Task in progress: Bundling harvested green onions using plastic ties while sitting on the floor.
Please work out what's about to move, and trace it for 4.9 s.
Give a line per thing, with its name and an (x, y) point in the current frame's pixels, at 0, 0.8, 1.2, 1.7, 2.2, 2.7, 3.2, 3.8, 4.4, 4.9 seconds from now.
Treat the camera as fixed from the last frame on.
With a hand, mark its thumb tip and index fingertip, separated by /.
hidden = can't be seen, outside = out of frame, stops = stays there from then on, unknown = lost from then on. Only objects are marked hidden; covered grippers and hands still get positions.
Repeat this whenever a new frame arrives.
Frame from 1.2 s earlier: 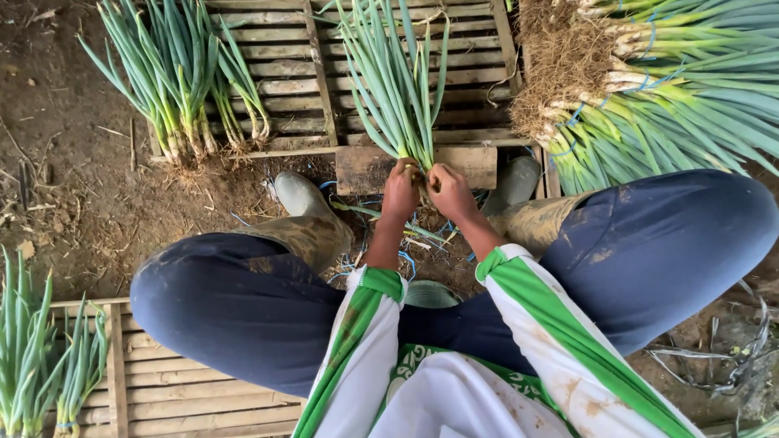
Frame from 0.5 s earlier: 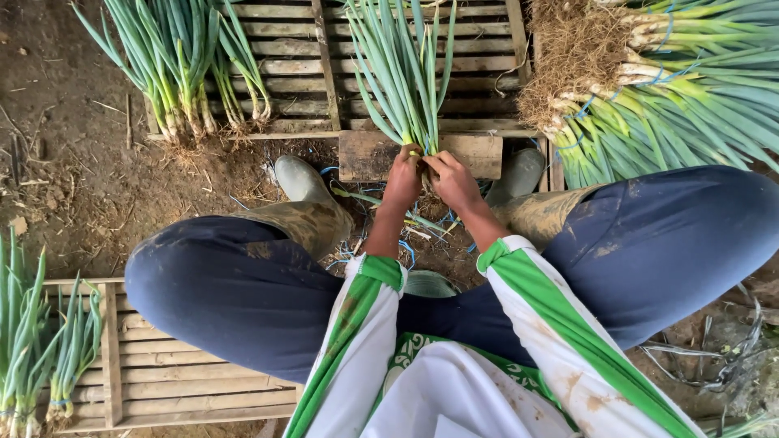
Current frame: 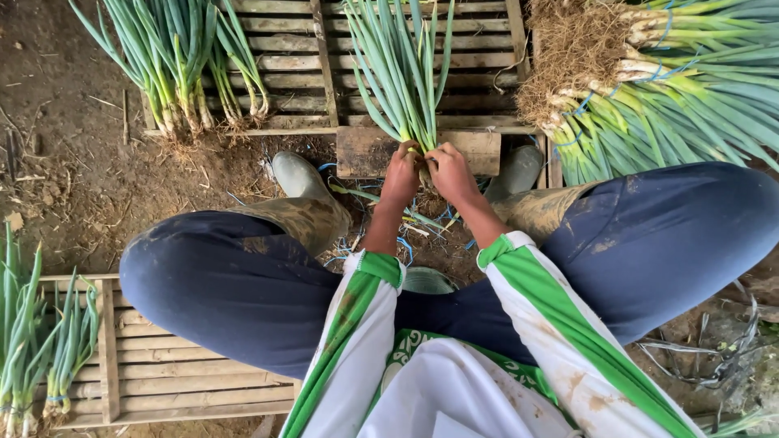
bunch of green onions: (405, 80) (407, 82) (405, 82) (404, 82) (399, 83) (397, 84) (394, 85) (394, 88) (400, 85) (420, 93)
left hand: (421, 161)/(420, 162) (423, 160)/(425, 162) (424, 160)/(426, 161) (424, 161)/(426, 162) (425, 161)/(427, 163) (425, 162)/(424, 164) (426, 164)/(421, 168) (418, 168)/(416, 171) (411, 157)/(402, 151) (422, 157)/(399, 153)
right hand: (431, 160)/(427, 157) (428, 171)/(432, 167) (433, 167)/(433, 162) (434, 168)/(438, 161) (436, 162)/(443, 160) (443, 161)/(447, 159) (449, 156)/(456, 153) (452, 156)/(456, 153) (443, 167)/(437, 165) (433, 169)/(427, 163)

